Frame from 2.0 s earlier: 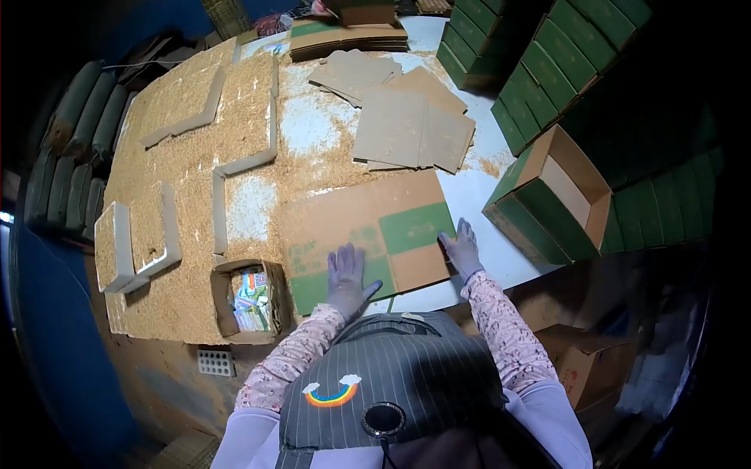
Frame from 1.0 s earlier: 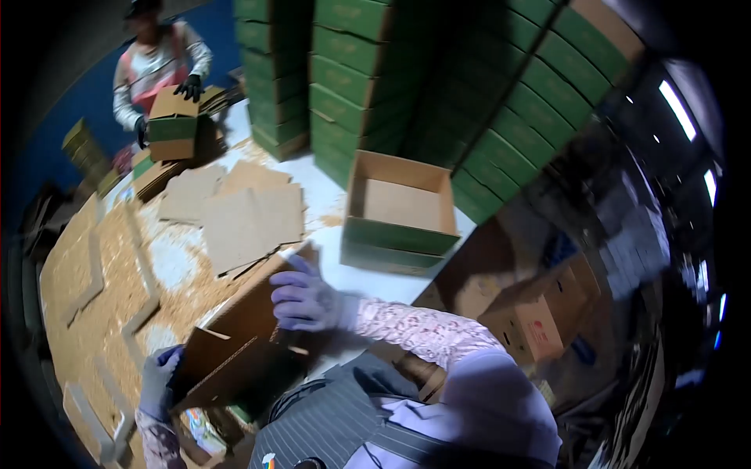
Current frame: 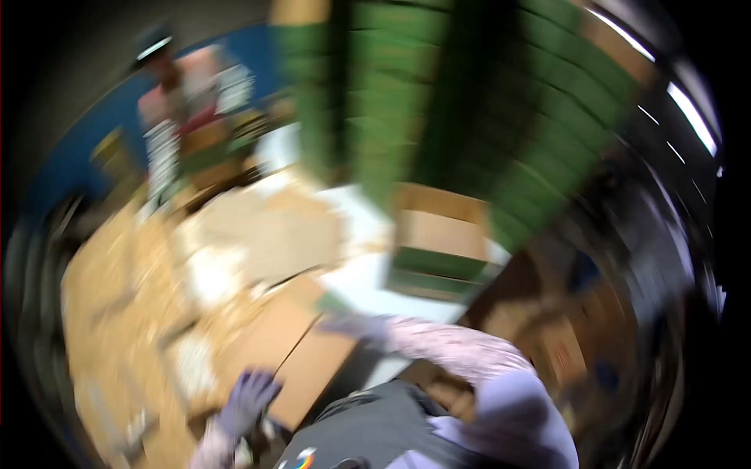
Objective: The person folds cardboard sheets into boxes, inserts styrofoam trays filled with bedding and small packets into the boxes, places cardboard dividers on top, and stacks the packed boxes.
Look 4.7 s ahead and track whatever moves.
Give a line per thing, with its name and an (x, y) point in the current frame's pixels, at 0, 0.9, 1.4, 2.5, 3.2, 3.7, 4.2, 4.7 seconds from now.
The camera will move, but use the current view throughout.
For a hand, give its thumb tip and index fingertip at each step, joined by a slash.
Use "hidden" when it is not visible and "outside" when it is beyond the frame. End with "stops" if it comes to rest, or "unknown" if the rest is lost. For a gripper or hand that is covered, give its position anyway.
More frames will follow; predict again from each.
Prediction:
green and brown cardboard box: (299, 358) (311, 351) (306, 347) (283, 365) (277, 361) stops
white foam tray with bedding: hidden (121, 390) (152, 345) (290, 363) stops
cardboard divider sheet: (276, 250) (276, 250) (276, 250) (269, 244) (268, 261) (274, 209) (294, 260) (293, 264)
left hand: (266, 399)/(277, 380) (129, 405)/(129, 421) (136, 382)/(138, 375) (249, 380)/(233, 367) (202, 399)/(192, 391) (221, 420)/(209, 422) (213, 413)/(187, 402) (208, 396)/(199, 396)
right hand: (323, 328)/(320, 310) (297, 297)/(297, 304) (311, 289)/(310, 293) (266, 258)/(269, 230) (272, 264)/(286, 227) (291, 200)/(294, 191) (326, 259)/(327, 243) (336, 288)/(330, 271)

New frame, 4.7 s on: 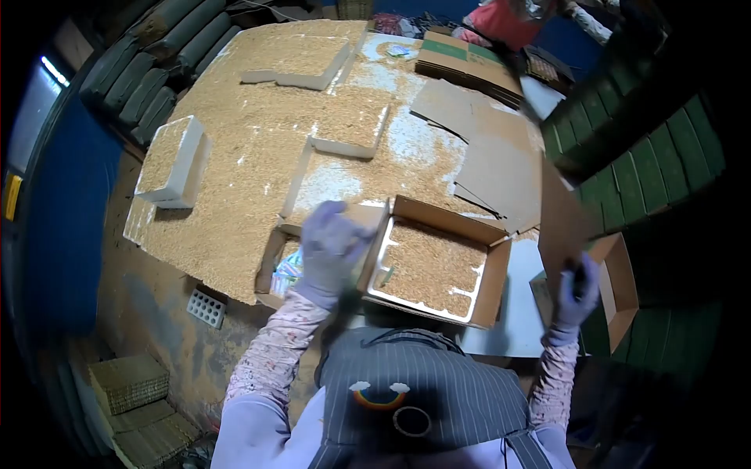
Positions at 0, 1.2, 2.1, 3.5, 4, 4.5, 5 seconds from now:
green and brown cardboard box: (434, 264) (438, 272) (629, 306) (622, 288) stops
green and brown cardboard box: (361, 229) (361, 229) (361, 229) (439, 272) (458, 265) (458, 280) (468, 280)
cardboard divider sheet: (563, 223) (455, 276) (634, 311) (634, 295) stops
left hand: (363, 240)/(354, 233) (402, 260)/(386, 249) (574, 277)/(561, 265) (419, 315)/(420, 283) (408, 247)/(398, 241) (460, 283)/(485, 273) (444, 274)/(456, 229)
right hand: (563, 271)/(576, 257) (483, 290)/(498, 273) (630, 336)/(624, 328) (506, 291)/(509, 284) (548, 272)/(563, 249) (458, 314)/(462, 309) (511, 277)/(519, 253)

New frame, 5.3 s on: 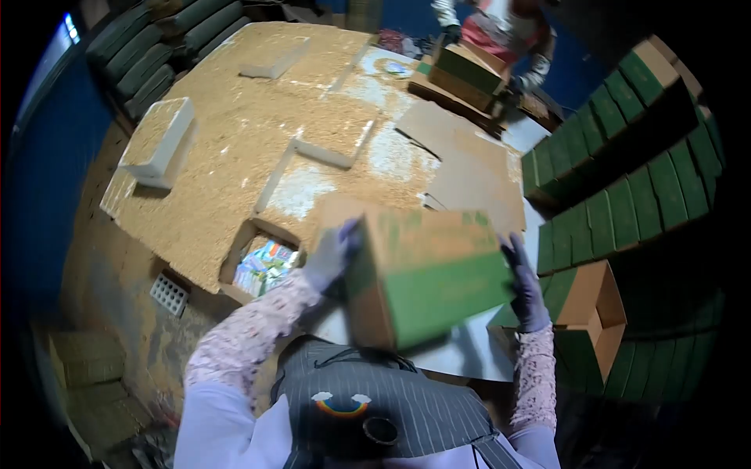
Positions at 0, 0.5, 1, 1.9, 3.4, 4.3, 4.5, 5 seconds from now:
green and brown cardboard box: (428, 279) (408, 284) (406, 286) (419, 317) (407, 279) stops
white foam tray with bedding: (211, 244) (211, 244) (177, 262) (423, 257) (396, 282) (396, 282) hidden hidden
cardboard divider sheet: (469, 188) (469, 188) (469, 188) (469, 188) (522, 221) (530, 240) (420, 256) (410, 283)
small colorful packet: hidden hidden hidden hidden (256, 258) (314, 224) hidden hidden
left hand: (362, 255)/(372, 232) (184, 269)/(173, 276) (141, 279)/(130, 277) (381, 239)/(372, 214) (278, 258)/(268, 252) (315, 247)/(312, 240) (357, 251)/(356, 240) (365, 260)/(378, 245)
right hand: (507, 262)/(501, 239) (473, 258)/(469, 251) (475, 260)/(473, 254) (480, 248)/(468, 245) (540, 251)/(545, 245) (519, 301)/(528, 293) (431, 315)/(431, 303) (470, 311)/(471, 297)

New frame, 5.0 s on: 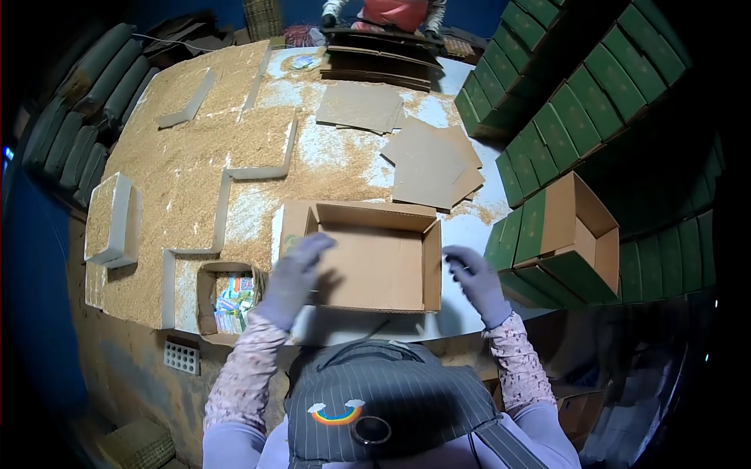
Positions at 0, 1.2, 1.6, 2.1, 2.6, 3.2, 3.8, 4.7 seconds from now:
green and brown cardboard box: (373, 258) (640, 334) (609, 230) (600, 227) stops
green and brown cardboard box: (293, 229) (293, 229) (293, 229) (343, 263) (362, 262) (351, 252) (348, 267) (378, 261)
cardboard divider sheet: (370, 267) (645, 345) (590, 235) hidden hidden hidden hidden hidden
left hand: (318, 262)/(325, 242) (569, 239)/(550, 213) (542, 220)/(532, 217) (313, 313)/(299, 282) (260, 275)/(257, 253) (257, 224)/(259, 208) (302, 220)/(298, 186) (202, 246)/(185, 240)
right hand: (442, 273)/(439, 258) (622, 373)/(618, 358) (602, 280)/(591, 274) (423, 259)/(428, 249) (412, 264)/(412, 254) (387, 272)/(385, 261) (409, 304)/(389, 269) (414, 211)/(407, 215)

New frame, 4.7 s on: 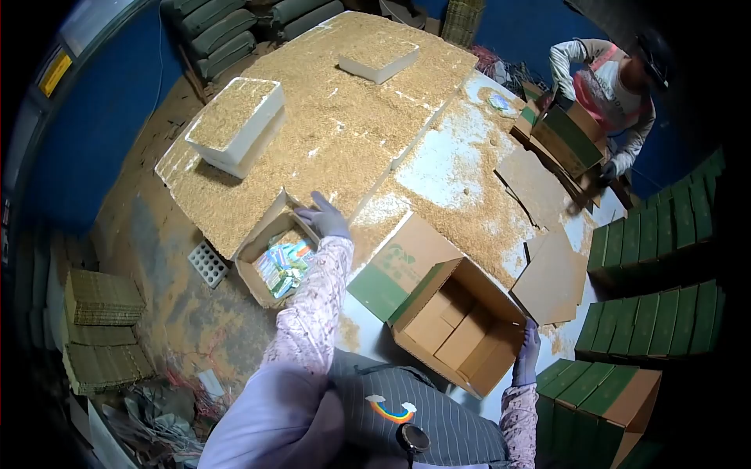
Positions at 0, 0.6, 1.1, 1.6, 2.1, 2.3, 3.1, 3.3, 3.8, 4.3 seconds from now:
green and brown cardboard box: (460, 328) (454, 335) (449, 352) (456, 331) (453, 325) (453, 325) (453, 325) (453, 325) (453, 325) (460, 344)
white foam tray with bedding: (338, 188) (357, 189) (499, 304) (440, 330) (442, 325) (442, 325) (442, 325) hidden hidden hidden
cardboard divider sheet: (548, 279) (548, 279) (548, 279) (546, 280) (564, 303) (562, 310) (522, 300) (447, 332) (451, 327) (455, 350)
small colorful packet: hidden hidden hidden hidden (301, 251) (297, 255) (442, 319) hidden hidden hidden
left hand: (327, 217)/(313, 198) (332, 197)/(329, 198) (475, 286)/(462, 256) (437, 315)/(429, 279) (307, 252)/(299, 246) (306, 256)/(299, 250) (423, 303)/(427, 294) (430, 289)/(430, 279) (410, 271)/(419, 256) (432, 323)/(420, 302)
right hand: (530, 323)/(521, 320) (529, 332)/(522, 323) (530, 312)/(524, 307) (540, 303)/(550, 303) (568, 321)/(576, 318) (565, 342)/(577, 336) (513, 370)/(524, 357) (448, 379)/(448, 369) (495, 374)/(503, 359) (481, 382)/(487, 371)

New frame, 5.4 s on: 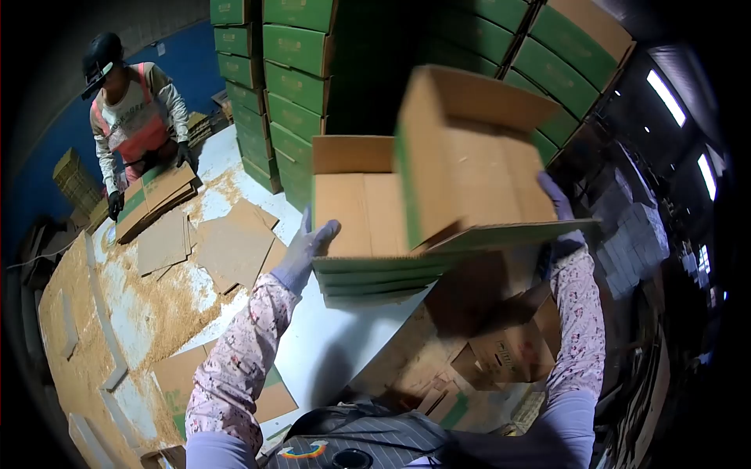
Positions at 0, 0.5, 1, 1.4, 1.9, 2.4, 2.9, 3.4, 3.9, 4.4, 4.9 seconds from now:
green and brown cardboard box: (481, 170) (351, 171) stops
green and brown cardboard box: (217, 385) (217, 385) (241, 395) (213, 388) (216, 400) (214, 391) (218, 377) (236, 376) (235, 386) (266, 412) (236, 414)
white foam tray with bedding: hidden hidden hidden hidden hidden hidden hidden hidden (83, 417) (170, 392) (188, 412)
left hand: (333, 224)/(316, 205) (267, 307)/(256, 292) (212, 444)/(196, 434) (129, 427)/(123, 419) (138, 437)/(129, 420) (144, 393)/(120, 380) (152, 421)/(147, 406) unknown
right hand: (541, 176)/(521, 176) (440, 277)/(433, 278) (236, 364)/(240, 362) (228, 369)/(222, 346) (187, 427)/(191, 424) (223, 426)/(198, 415) (163, 364)/(164, 346) (199, 356)/(203, 352) (196, 364)/(197, 361) (189, 350)/(192, 351) (207, 303)/(209, 290)

